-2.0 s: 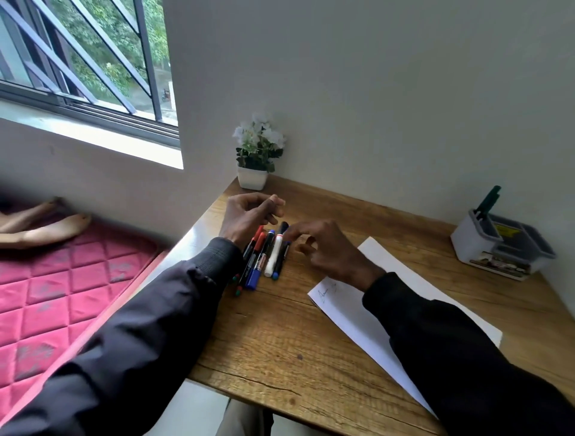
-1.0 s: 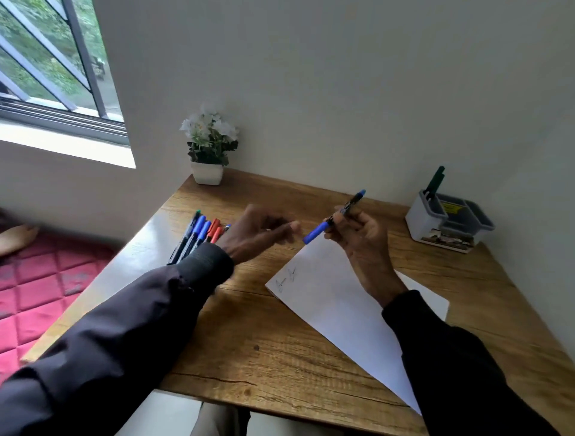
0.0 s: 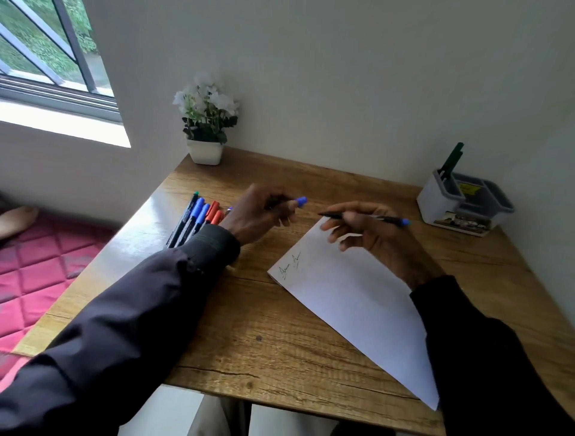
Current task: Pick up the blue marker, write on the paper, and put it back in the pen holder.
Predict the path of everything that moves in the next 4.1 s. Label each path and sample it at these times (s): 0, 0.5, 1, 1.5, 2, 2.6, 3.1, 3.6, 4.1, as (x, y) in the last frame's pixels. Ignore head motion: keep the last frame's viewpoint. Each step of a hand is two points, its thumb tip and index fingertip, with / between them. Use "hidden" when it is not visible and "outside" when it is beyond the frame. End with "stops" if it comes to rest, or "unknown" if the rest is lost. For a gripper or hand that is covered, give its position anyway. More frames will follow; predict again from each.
slim black marker with blue cap: (361, 218) (347, 233) (343, 229) (342, 236) (342, 237) (338, 234) (343, 234) stops
left hand: (290, 208)/(297, 208) (288, 224)/(300, 216) (295, 241)/(299, 237) stops
right hand: (347, 213)/(329, 214) (320, 237)/(319, 240) (313, 237)/(315, 238) (313, 243)/(314, 244) (313, 244)/(317, 249) (311, 241)/(312, 247) (314, 245)/(318, 249) (312, 244)/(317, 250) (316, 240)/(321, 247)

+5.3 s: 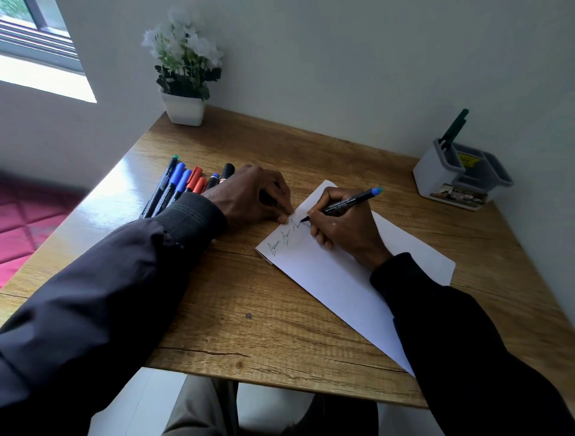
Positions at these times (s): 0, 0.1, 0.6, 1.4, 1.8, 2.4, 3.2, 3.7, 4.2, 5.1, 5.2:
slim black marker with blue cap: (341, 205) (341, 205) (344, 206) (341, 210) (337, 214) (351, 201) (352, 192) (334, 189) (321, 186) (327, 176) (333, 171)
left hand: (284, 214)/(291, 208) (284, 215)/(292, 208) (283, 215)/(291, 208) (283, 215)/(292, 208) (284, 214)/(293, 207) (283, 213)/(293, 205) (289, 186)/(297, 180) (292, 187)/(299, 176) (293, 186)/(295, 174) (315, 157)/(312, 155) (316, 155)/(314, 154)
right hand: (310, 210)/(315, 216) (311, 211)/(317, 216) (311, 211)/(317, 217) (309, 215)/(315, 221) (305, 222)/(310, 227) (318, 204)/(320, 210) (335, 185)/(330, 184) (325, 187)/(322, 185) (325, 187)/(321, 182) (325, 186)/(326, 183) (331, 183)/(332, 182)

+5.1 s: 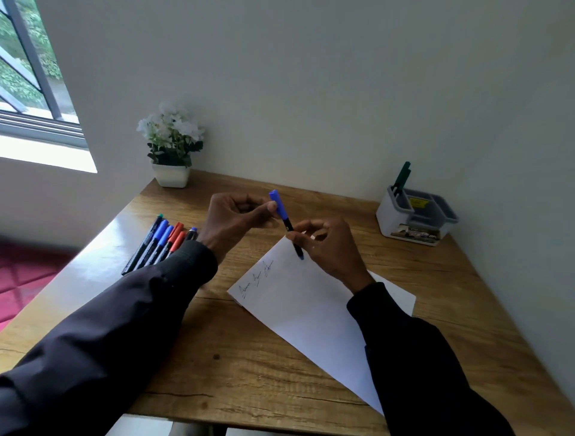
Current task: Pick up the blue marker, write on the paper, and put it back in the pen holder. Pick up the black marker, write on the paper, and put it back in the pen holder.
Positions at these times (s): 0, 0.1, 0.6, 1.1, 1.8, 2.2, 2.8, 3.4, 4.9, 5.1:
slim black marker with blue cap: (287, 224) (293, 219) (352, 201) (428, 173) (404, 185) (404, 188) (403, 181) stops
white marker with black cap: (204, 236) (204, 236) (204, 236) (204, 236) (204, 236) (204, 236) (204, 236) (204, 236) (291, 218) (298, 220)
left hand: (274, 209)/(273, 207) (276, 208)/(275, 207) (277, 234)/(278, 231) (280, 239)/(282, 235) (281, 237)/(284, 229) (276, 237)/(279, 231) (226, 211)/(224, 208) (177, 196)/(175, 191) (256, 225)/(262, 209) (265, 228)/(274, 212)
right hand: (289, 233)/(290, 230) (294, 229)/(295, 229) (349, 207)/(350, 206) (420, 179)/(425, 180) (398, 190)/(408, 189) (406, 189)/(414, 186) (338, 216)/(338, 215) (219, 246)/(216, 239) (280, 210)/(285, 212) (281, 209)/(283, 222)

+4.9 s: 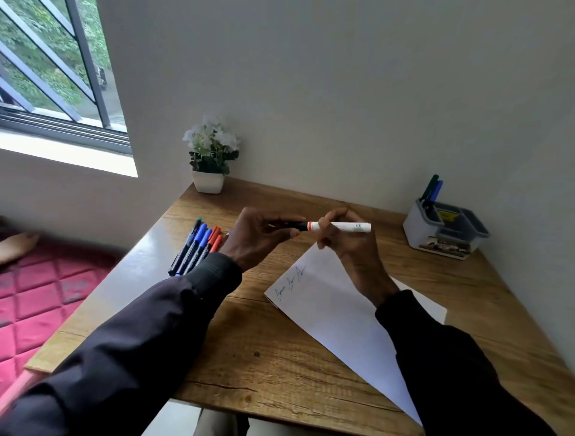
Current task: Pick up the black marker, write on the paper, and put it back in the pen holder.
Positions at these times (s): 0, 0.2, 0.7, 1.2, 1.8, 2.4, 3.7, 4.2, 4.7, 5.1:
white marker with black cap: (327, 227) (335, 228) (340, 227) (340, 229) (347, 250) (343, 254) (335, 254) (344, 254) (340, 257) (346, 255)
left hand: (293, 231)/(299, 217) (302, 235)/(312, 220) (308, 230)/(316, 228) (310, 231)/(313, 240) (281, 231)/(291, 227) (290, 254)/(303, 251) (294, 263)/(305, 252) stops
right hand: (320, 219)/(322, 221) (319, 218)/(320, 230) (323, 220)/(330, 234) (327, 221)/(336, 232) (325, 248)/(320, 247) (317, 257)/(319, 260) (310, 259)/(313, 260) (319, 263)/(324, 268) (315, 263)/(320, 267) (322, 259)/(327, 264)

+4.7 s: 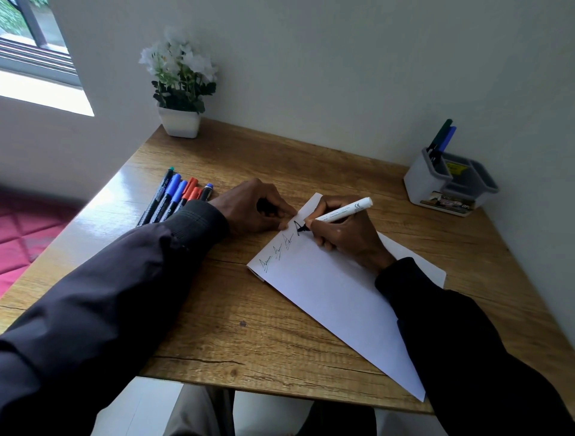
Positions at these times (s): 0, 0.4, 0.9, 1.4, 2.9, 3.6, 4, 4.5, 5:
white marker with black cap: (336, 215) (344, 212) (342, 213) (343, 211) (341, 214) (353, 205) (357, 192) (345, 192) (330, 193)
left hand: (283, 220)/(296, 207) (284, 221)/(298, 207) (284, 220)/(297, 206) (284, 221)/(298, 205) (284, 218)/(297, 205) (265, 197)/(289, 195) (280, 199)/(289, 185) (282, 193)/(287, 177) (286, 194)/(291, 182)
right hand: (308, 221)/(314, 226) (316, 217)/(322, 223) (314, 219)/(321, 225) (318, 216)/(322, 222) (313, 220)/(317, 226) (322, 207)/(324, 213) (342, 185)/(325, 186) (331, 185)/(324, 187) (324, 192)/(321, 190)

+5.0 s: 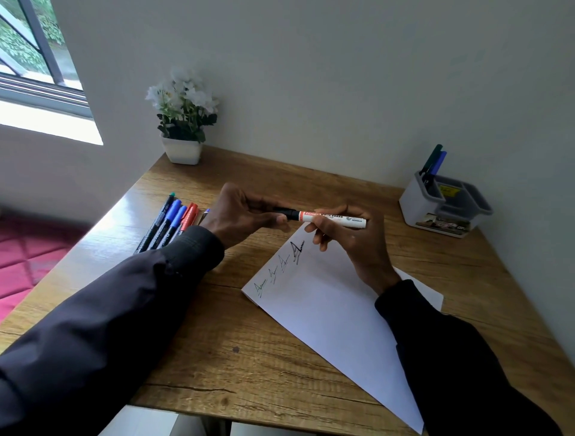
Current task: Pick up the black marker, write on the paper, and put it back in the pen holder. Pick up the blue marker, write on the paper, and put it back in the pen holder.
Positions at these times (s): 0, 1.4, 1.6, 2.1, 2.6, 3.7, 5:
white marker with black cap: (322, 218) (427, 165) (461, 163) (447, 162) (431, 170) (433, 175) (433, 175)
thick dark marker with blue cap: (203, 217) (203, 217) (203, 217) (203, 217) (203, 217) (203, 217) (208, 252)
left hand: (281, 219)/(286, 207) (319, 190)/(317, 193) (288, 221)/(294, 219) (295, 231)/(301, 222) (295, 233)/(301, 223) (268, 232)/(274, 229) (181, 189)/(193, 188)
right hand: (318, 217)/(315, 215) (416, 171)/(413, 171) (457, 157)/(461, 158) (439, 163)/(449, 163) (424, 174)/(438, 170) (347, 227)/(350, 224) (217, 254)/(204, 248)

